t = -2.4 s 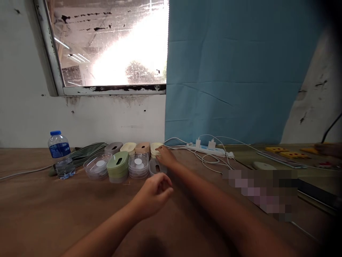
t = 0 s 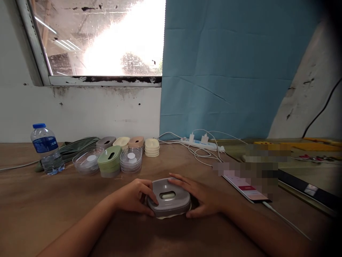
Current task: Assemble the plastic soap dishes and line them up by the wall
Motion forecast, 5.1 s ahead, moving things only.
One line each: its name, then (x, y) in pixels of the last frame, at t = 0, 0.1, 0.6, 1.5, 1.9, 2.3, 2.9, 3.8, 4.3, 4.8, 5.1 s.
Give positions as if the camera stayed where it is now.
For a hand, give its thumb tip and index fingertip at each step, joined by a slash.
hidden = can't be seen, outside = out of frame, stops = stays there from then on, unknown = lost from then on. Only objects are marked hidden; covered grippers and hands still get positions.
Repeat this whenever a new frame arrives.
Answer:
cream soap dish base: (169, 202) (169, 201) (169, 196) (170, 196) (170, 196) (169, 198) (168, 201) (171, 186) hidden hidden hidden
grey slotted soap tray: (169, 197) (169, 197) (170, 194) (170, 194) (170, 194) (170, 195) (168, 199) (171, 184) (177, 150) (177, 147) (181, 148)
clear lid with round sticker: (131, 156) (131, 156) (131, 156) (145, 159) (171, 179) (170, 189) (168, 193) (171, 180) (177, 147) (177, 144) (181, 145)
left hand: (154, 220)/(161, 207) (155, 218)/(162, 205) (151, 188)/(156, 178) (133, 156)/(126, 153) (150, 171)/(146, 167) (154, 178)/(153, 177) (154, 183)/(153, 180) (152, 179)/(153, 176) (145, 182)/(150, 181) (144, 183)/(149, 181) (143, 180)/(148, 178)
right hand: (190, 220)/(170, 181) (189, 216)/(171, 178) (189, 214)/(172, 177) (183, 191)/(181, 162) (183, 200)/(176, 171) (188, 215)/(173, 177) (187, 219)/(170, 183) (181, 198)/(173, 171) (178, 156)/(181, 148) (176, 152)/(177, 143) (153, 147)/(152, 144)

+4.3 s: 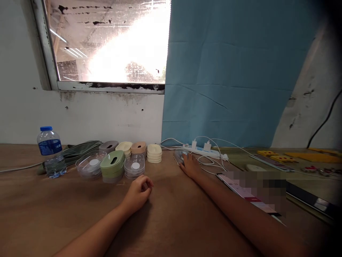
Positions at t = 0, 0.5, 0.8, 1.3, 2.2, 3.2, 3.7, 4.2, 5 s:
cream soap dish base: (154, 148) (154, 148) (153, 149) (158, 145) (168, 198) (170, 203) (169, 199) stops
green slotted soap tray: (113, 161) (113, 161) (113, 161) (111, 159) (132, 149) (169, 194) stops
clear lid with round sticker: (135, 164) (135, 164) (135, 164) (135, 164) (135, 164) (135, 164) (137, 164) (136, 164) (164, 172)
left hand: (148, 189)/(153, 189) (147, 190)/(152, 188) (146, 187)/(151, 185) (125, 166)/(128, 162) (134, 167)/(135, 158) (158, 205)/(163, 196) (138, 175)/(144, 169) (131, 173)/(139, 168) (147, 171)/(141, 164)
right hand: (181, 163)/(183, 155) (178, 159)/(180, 150) (155, 153)/(155, 150) (163, 145)/(161, 146) (188, 191)/(184, 181) (184, 211)/(173, 184) (185, 219)/(173, 188) (185, 218)/(173, 188) (185, 202)/(185, 172)

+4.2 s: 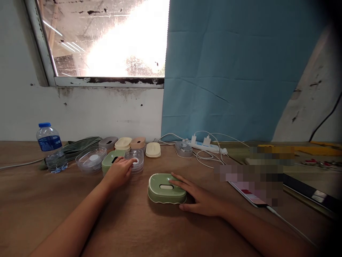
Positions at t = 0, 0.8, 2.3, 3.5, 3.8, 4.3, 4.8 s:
cream soap dish base: (167, 191) (167, 191) (167, 192) (177, 178) (179, 159) (183, 145) (182, 146)
green slotted soap tray: (167, 188) (167, 188) (167, 189) (178, 175) (179, 156) (182, 143) (182, 144)
clear lid with round sticker: (135, 158) (161, 165) (167, 183) (179, 171) (180, 152) (183, 141) (182, 142)
left hand: (130, 167)/(137, 162) (145, 165)/(139, 159) (156, 181)/(149, 174) (148, 175)/(146, 172) (147, 176)/(145, 173) stops
right hand: (182, 209)/(171, 181) (182, 194)/(182, 165) (182, 197)/(172, 175) (182, 188)/(185, 170) (181, 166)/(187, 149) (180, 147)/(188, 140) (180, 150)/(188, 140)

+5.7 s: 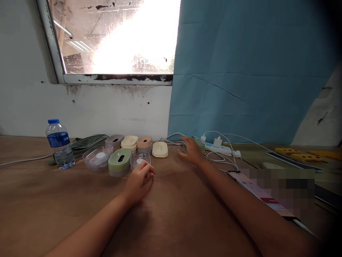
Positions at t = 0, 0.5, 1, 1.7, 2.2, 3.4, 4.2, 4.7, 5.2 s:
cream soap dish base: (160, 148) (160, 148) (174, 179) (172, 198) (173, 195) (174, 196) (173, 196) (178, 194) (192, 140)
green slotted soap tray: (120, 159) (121, 156) (120, 155) (171, 179) (173, 190) (174, 192) (173, 192) (179, 190) (193, 137)
clear lid with round sticker: (141, 160) (141, 160) (141, 160) (141, 160) (141, 160) (171, 172) (173, 186) (179, 185) (193, 133)
left hand: (151, 175)/(155, 176) (128, 163)/(129, 158) (128, 162)/(127, 161) (159, 190)/(167, 185) (160, 195)/(165, 191) (155, 166)/(149, 164) (158, 175)/(153, 177) (160, 176)/(156, 179) (154, 175)/(152, 177)
right hand: (179, 150)/(179, 140) (167, 157)/(163, 154) (193, 183)/(189, 182) (202, 179)/(200, 170) (188, 220)/(173, 183) (186, 198)/(182, 175) (191, 212)/(178, 181) (195, 211)/(184, 181) (193, 145)/(199, 132)

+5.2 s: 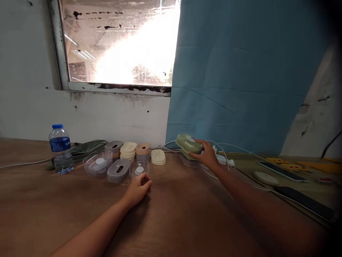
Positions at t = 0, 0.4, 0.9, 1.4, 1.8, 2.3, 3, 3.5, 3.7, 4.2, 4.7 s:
cream soap dish base: (158, 156) (158, 156) (158, 156) (159, 154) (169, 169) (173, 200) (179, 206) stops
grey slotted soap tray: (119, 171) (119, 171) (119, 171) (119, 171) (119, 167) (120, 158) (172, 194) (176, 199) (175, 200) stops
left hand: (153, 182)/(151, 184) (151, 181)/(150, 183) (152, 185)/(152, 187) (144, 178)/(148, 176) (124, 175)/(122, 171) (129, 166)/(122, 160) (162, 215)/(173, 199) (164, 212)/(177, 203) (164, 213)/(177, 203) (163, 215)/(177, 207) (161, 218)/(177, 210)
right hand: (189, 153)/(195, 142) (190, 149)/(197, 142) (169, 163)/(167, 153) (157, 163)/(158, 159) (180, 183)/(176, 179) (193, 198)/(185, 197) (197, 194)/(191, 183) (196, 217)/(187, 203) (195, 217)/(187, 205) (196, 219)/(186, 205) (192, 154)/(193, 142)

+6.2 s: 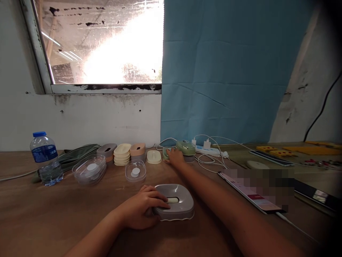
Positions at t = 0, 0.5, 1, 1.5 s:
clear lid with round sticker: (136, 171) (136, 171) (135, 170) (151, 166)
left hand: (158, 219)/(173, 209) (161, 206)/(168, 193) (134, 181)/(142, 176) (138, 168)/(131, 163)
right hand: (168, 156)/(169, 152) (162, 162)/(162, 158) (183, 219)/(174, 206) (187, 201)/(184, 178)

